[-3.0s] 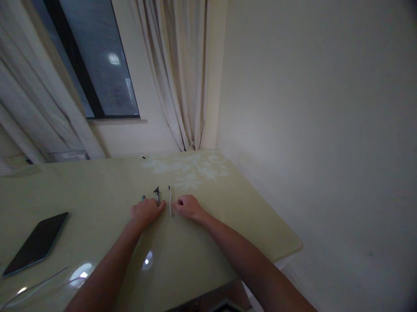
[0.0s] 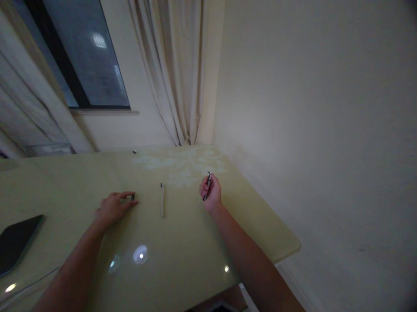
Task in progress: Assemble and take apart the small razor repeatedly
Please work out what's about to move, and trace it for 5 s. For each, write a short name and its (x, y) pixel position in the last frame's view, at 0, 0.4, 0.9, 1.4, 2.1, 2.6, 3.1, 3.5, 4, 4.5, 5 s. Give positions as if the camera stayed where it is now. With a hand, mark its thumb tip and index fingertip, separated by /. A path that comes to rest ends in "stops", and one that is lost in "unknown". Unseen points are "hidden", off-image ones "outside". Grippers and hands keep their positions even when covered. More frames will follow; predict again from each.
black and silver razor handle: (208, 186) (194, 194) (188, 198) (189, 198) (187, 198) (189, 195) (185, 198) (183, 198) (182, 200) stops
small razor blade cartridge: (133, 198) (164, 190) (176, 198) (176, 199) (174, 199) (172, 192) (173, 194) (174, 195) (174, 198) stops
left hand: (135, 199)/(131, 195) (165, 193)/(163, 186) (181, 203)/(178, 191) (180, 203)/(179, 192) (176, 198)/(177, 205) (174, 198)/(176, 187) (175, 201)/(176, 187) (176, 203)/(178, 188) (177, 206)/(177, 191) stops
right hand: (210, 172)/(206, 182) (187, 183)/(188, 191) (177, 197)/(176, 199) (177, 198)/(178, 199) (176, 203)/(178, 201) (181, 197)/(179, 196) (177, 200)/(178, 203) (177, 202)/(175, 204) stops

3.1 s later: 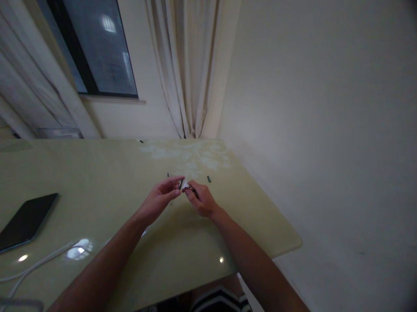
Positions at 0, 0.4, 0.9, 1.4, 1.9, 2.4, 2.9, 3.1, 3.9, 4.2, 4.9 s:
left hand: (182, 191)/(183, 178) (183, 193)/(185, 180) (183, 196)/(184, 182) (183, 199)/(183, 184) (184, 197)/(184, 184) (184, 195)/(184, 184) (182, 192)/(184, 181) (180, 188)/(181, 180) (181, 188)/(181, 181) (179, 187)/(180, 178) (176, 184)/(176, 177)
right hand: (184, 191)/(184, 193) (184, 192)/(182, 195) (183, 194)/(182, 198) (184, 194)/(178, 195) (184, 195)/(180, 197) (185, 193)/(184, 196) (184, 191)/(183, 194) (184, 189)/(183, 194) (184, 187)/(181, 193) (184, 186)/(181, 191) (182, 189)/(181, 184)

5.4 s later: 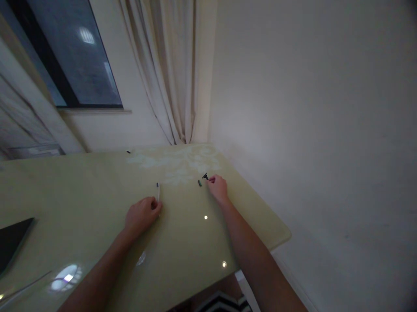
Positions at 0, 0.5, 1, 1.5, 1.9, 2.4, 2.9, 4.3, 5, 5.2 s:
small razor blade cartridge: (199, 183) (198, 184) (197, 186) (171, 194) (176, 198) (177, 202) (160, 189) stops
white toothbrush with dark bristles: (158, 198) (198, 174) (209, 173) (182, 190) (183, 190) (180, 191) (176, 189) (179, 190) (178, 194) (178, 196)
left hand: (160, 202)/(154, 211) (195, 184)/(192, 190) (198, 185)/(195, 184) (174, 200)/(169, 191) (177, 202)/(174, 196) (178, 204)/(177, 195) (163, 192)/(160, 186) stops
right hand: (208, 181)/(209, 181) (193, 173)/(192, 181) (206, 168)/(204, 175) (173, 194)/(177, 200) (177, 195)/(180, 200) (173, 197)/(176, 202) (180, 191)/(173, 184) (178, 192)/(175, 187) stops

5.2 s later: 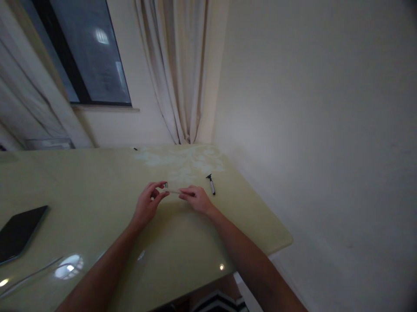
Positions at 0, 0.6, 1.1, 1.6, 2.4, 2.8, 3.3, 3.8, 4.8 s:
small razor blade cartridge: (167, 185) (166, 189) (167, 191) (172, 192) (192, 196) (199, 185) stops
white toothbrush with dark bristles: (182, 193) (182, 191) (182, 193) (185, 188) (215, 173) (220, 180) stops
left hand: (167, 191)/(166, 183) (167, 191)/(166, 184) (168, 192)/(167, 185) (173, 195)/(171, 187) (193, 199)/(192, 193) (201, 187)/(198, 183) stops
right hand: (180, 193)/(178, 188) (180, 193)/(178, 189) (180, 194)/(178, 190) (175, 194)/(175, 196) (214, 175)/(212, 176) (221, 181)/(220, 183) (222, 184)/(222, 182) (224, 186)/(223, 183) (218, 178)/(219, 177)

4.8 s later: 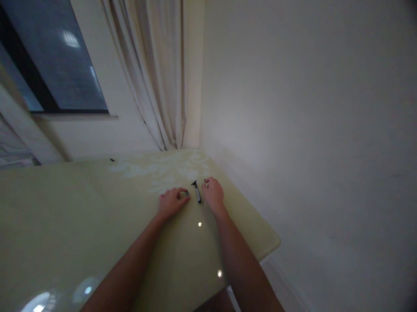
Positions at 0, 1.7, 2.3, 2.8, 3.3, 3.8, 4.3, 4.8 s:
black and silver razor handle: (197, 193) (197, 193) (135, 207) (132, 209) (132, 209) (133, 205) (132, 207) (154, 192)
small razor blade cartridge: (188, 194) hidden hidden (115, 213) (115, 209) stops
small razor blade cartridge: (194, 183) (194, 183) (134, 195) (130, 196) (130, 196) (130, 195) (131, 195) (150, 180)
white toothbrush with dark bristles: (208, 186) (204, 187) (147, 202) (144, 210) (141, 212) (139, 211) (138, 211) (138, 204)
right hand: (205, 184)/(206, 182) (207, 185)/(207, 180) (154, 207)/(151, 201) (140, 224)/(145, 216) (137, 238)/(140, 214) (136, 234)/(139, 218) (137, 233)/(139, 217) (148, 197)/(148, 202)

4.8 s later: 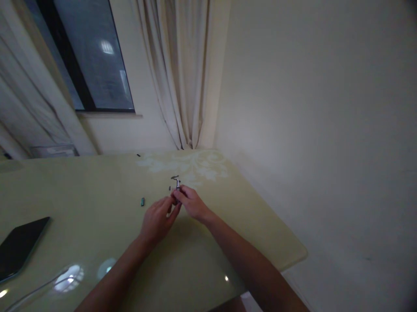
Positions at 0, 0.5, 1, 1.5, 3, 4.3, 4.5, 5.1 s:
black and silver razor handle: (178, 188) (184, 204) (183, 206) (181, 205) (207, 195) (191, 205) stops
small razor blade cartridge: (143, 202) (143, 202) (143, 202) (143, 202) (141, 202) (180, 208) stops
small razor blade cartridge: (175, 177) (175, 200) (176, 203) (174, 202) hidden (207, 192) stops
left hand: (178, 204)/(176, 209) (177, 205)/(178, 195) (177, 209)/(179, 198) (174, 208)/(175, 197) (141, 204)/(140, 200) (181, 214)/(180, 202) stops
right hand: (173, 192)/(173, 197) (183, 202)/(177, 217) (183, 201)/(185, 215) (182, 200)/(182, 214) (209, 178)/(202, 191) (181, 206)/(179, 210) stops

